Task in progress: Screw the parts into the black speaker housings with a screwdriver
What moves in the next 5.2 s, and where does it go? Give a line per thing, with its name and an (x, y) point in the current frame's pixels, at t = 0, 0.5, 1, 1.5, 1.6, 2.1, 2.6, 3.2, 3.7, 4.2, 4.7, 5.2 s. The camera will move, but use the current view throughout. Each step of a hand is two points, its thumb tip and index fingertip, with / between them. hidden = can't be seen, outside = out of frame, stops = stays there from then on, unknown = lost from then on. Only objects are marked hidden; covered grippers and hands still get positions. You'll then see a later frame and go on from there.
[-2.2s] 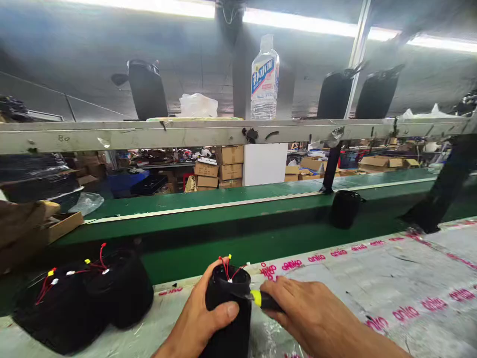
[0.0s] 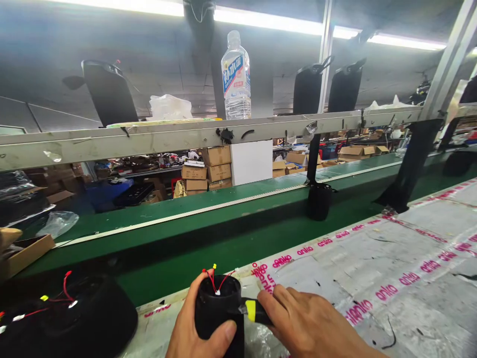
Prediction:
black fabric-covered speaker housing with wires: (219, 319) (221, 317) (221, 316) (220, 318) (221, 317) (221, 322) (220, 324) (221, 325) (221, 322) (221, 327) (223, 331) (224, 331)
yellow and black utility knife: (255, 311) (256, 308) (259, 308) (255, 310) (254, 309) (254, 318) (252, 317) (254, 318) (251, 313) (265, 301) (257, 316) (257, 320)
left hand: (229, 314)/(209, 273) (230, 309)/(209, 272) (230, 309)/(210, 271) (229, 308)/(211, 272) (230, 309)/(213, 270) (234, 314)/(213, 267) (235, 313)/(217, 274) (229, 316)/(214, 276) (232, 308)/(216, 275) (221, 307)/(214, 275) (233, 322)/(218, 277) (234, 326)/(222, 281)
right hand: (286, 314)/(262, 304) (292, 316)/(266, 299) (293, 317)/(268, 298) (287, 317)/(260, 294) (282, 317)/(260, 300) (268, 318)/(250, 309) (271, 319)/(256, 314) (282, 320)/(263, 314) (262, 315)/(254, 315) (257, 302)/(256, 306) (260, 318)/(259, 318) (258, 316)/(259, 319)

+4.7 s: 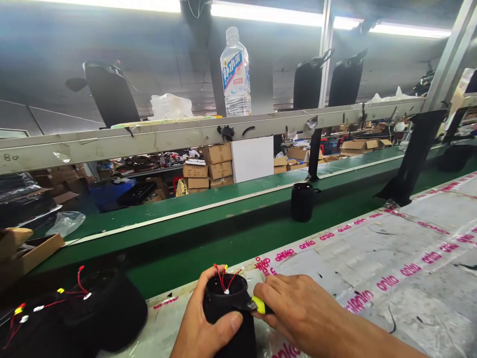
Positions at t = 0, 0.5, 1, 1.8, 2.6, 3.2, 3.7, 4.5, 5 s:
yellow and black utility knife: (261, 305) (261, 309) (264, 312) (271, 293) (263, 309) (261, 311) (257, 310) (262, 300) (261, 302)
left hand: (238, 310)/(223, 270) (240, 314)/(227, 274) (242, 314)/(225, 276) (235, 305)/(221, 272) (242, 316)/(228, 273) (241, 311)/(226, 277) (244, 310)/(228, 279) (233, 302)/(220, 269) (240, 309)/(224, 272)
right hand: (264, 307)/(262, 306) (262, 306)/(263, 307) (281, 307)/(271, 313) (264, 298)/(264, 297) (272, 311)/(263, 313) (294, 318)/(272, 317) (274, 313)/(262, 314) (258, 309)/(260, 305) (263, 309)/(263, 306)

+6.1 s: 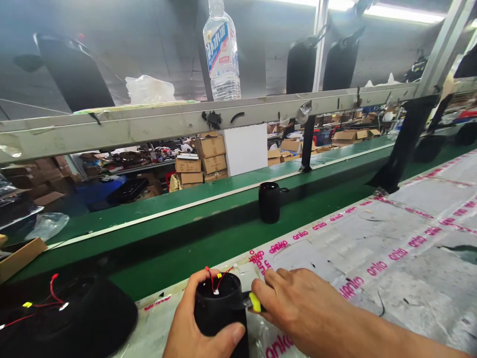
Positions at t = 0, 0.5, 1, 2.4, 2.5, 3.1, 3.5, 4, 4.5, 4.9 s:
yellow and black utility knife: (256, 303) (251, 302) (262, 281) (270, 311) (263, 315) (263, 317) (262, 318) (267, 317) (260, 318) (263, 320)
left hand: (235, 317)/(213, 275) (235, 318)/(214, 270) (217, 304)/(209, 268) (230, 318)/(224, 269) (237, 321)/(226, 271) (239, 315)/(228, 273) (237, 312)/(224, 274) (237, 312)/(231, 276) (240, 313)/(226, 276) (241, 316)/(231, 277)
right hand: (274, 303)/(266, 310) (248, 312)/(254, 304) (254, 286)/(251, 288) (263, 316)/(256, 307) (269, 317)/(257, 312) (278, 316)/(262, 316) (283, 317)/(266, 316) (269, 313)/(258, 312) (273, 322)/(260, 319) (271, 321)/(262, 321)

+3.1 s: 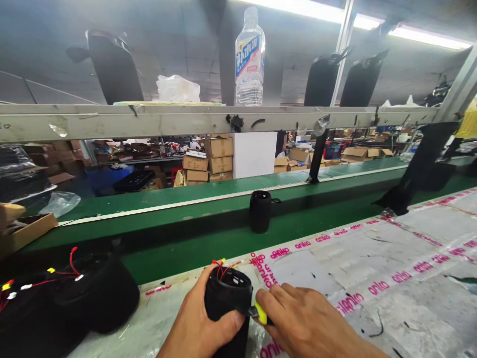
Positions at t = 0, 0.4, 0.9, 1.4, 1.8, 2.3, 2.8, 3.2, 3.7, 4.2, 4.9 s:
left hand: (243, 306)/(232, 267) (240, 303)/(228, 268) (242, 302)/(236, 270) (243, 304)/(231, 270) (245, 307)/(235, 271) (246, 307)/(239, 278) (240, 304)/(227, 271) (244, 304)/(231, 268) (238, 301)/(224, 263) (242, 301)/(229, 266) (238, 301)/(225, 267)
right hand: (276, 315)/(261, 312) (281, 317)/(265, 313) (268, 311)/(259, 308) (270, 321)/(259, 315) (268, 320)/(261, 317) (268, 317)/(260, 317) (273, 319)/(262, 316) (265, 321)/(259, 316) (261, 321)/(256, 314) (264, 320)/(258, 316) (272, 320)/(260, 315)

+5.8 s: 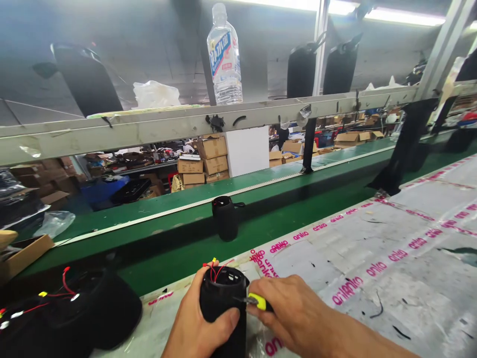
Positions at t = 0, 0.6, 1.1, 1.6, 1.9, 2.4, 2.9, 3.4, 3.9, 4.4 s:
black fabric-covered speaker housing with wires: (224, 312) (222, 315) (225, 317) (225, 317) (224, 317) (218, 315) (215, 313) (219, 304) (214, 313) (222, 315)
yellow and black utility knife: (260, 302) (254, 313) (257, 314) (256, 317) (254, 316) (265, 299) (262, 304) (253, 302) (268, 287) (253, 301)
left hand: (234, 305)/(221, 266) (234, 309)/(223, 269) (232, 314)/(221, 269) (230, 313)/(220, 270) (229, 310)/(216, 269) (230, 296)/(217, 265) (213, 274)/(208, 260) (209, 279)/(195, 256) (224, 305)/(213, 261) (220, 299)/(209, 259)
right hand: (256, 309)/(253, 305) (265, 313)/(254, 311) (269, 316)/(256, 316) (272, 316)/(258, 316) (268, 314)/(257, 314) (255, 304)/(251, 303) (253, 310)/(249, 307) (231, 318)/(237, 279) (255, 292)/(251, 279) (250, 304)/(246, 301)

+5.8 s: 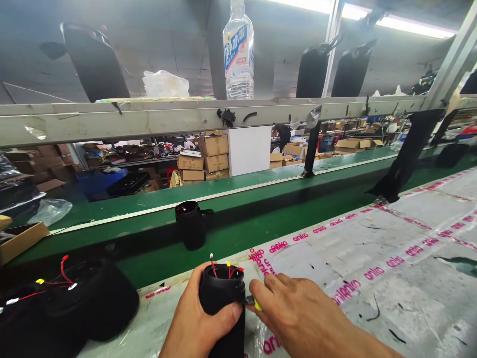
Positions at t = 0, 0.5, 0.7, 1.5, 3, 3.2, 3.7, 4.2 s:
black fabric-covered speaker housing with wires: (222, 312) (222, 310) (222, 309) (220, 308) (218, 311) (220, 306) (218, 302) (219, 302)
yellow and black utility knife: (258, 303) (258, 303) (257, 304) (251, 304) (255, 299) (258, 283) (250, 303) (252, 300)
left hand: (242, 298)/(224, 267) (240, 295)/(220, 266) (241, 298)/(220, 266) (232, 302)/(220, 260) (214, 292)/(220, 265) (216, 294)/(218, 262) (232, 293)/(207, 253) (234, 290)/(208, 252)
right hand: (266, 304)/(258, 306) (270, 301)/(259, 298) (274, 306)/(259, 300) (245, 308)/(250, 304) (242, 299)/(245, 294) (249, 286)/(244, 287) (250, 306)/(247, 307) (252, 303)/(250, 306)

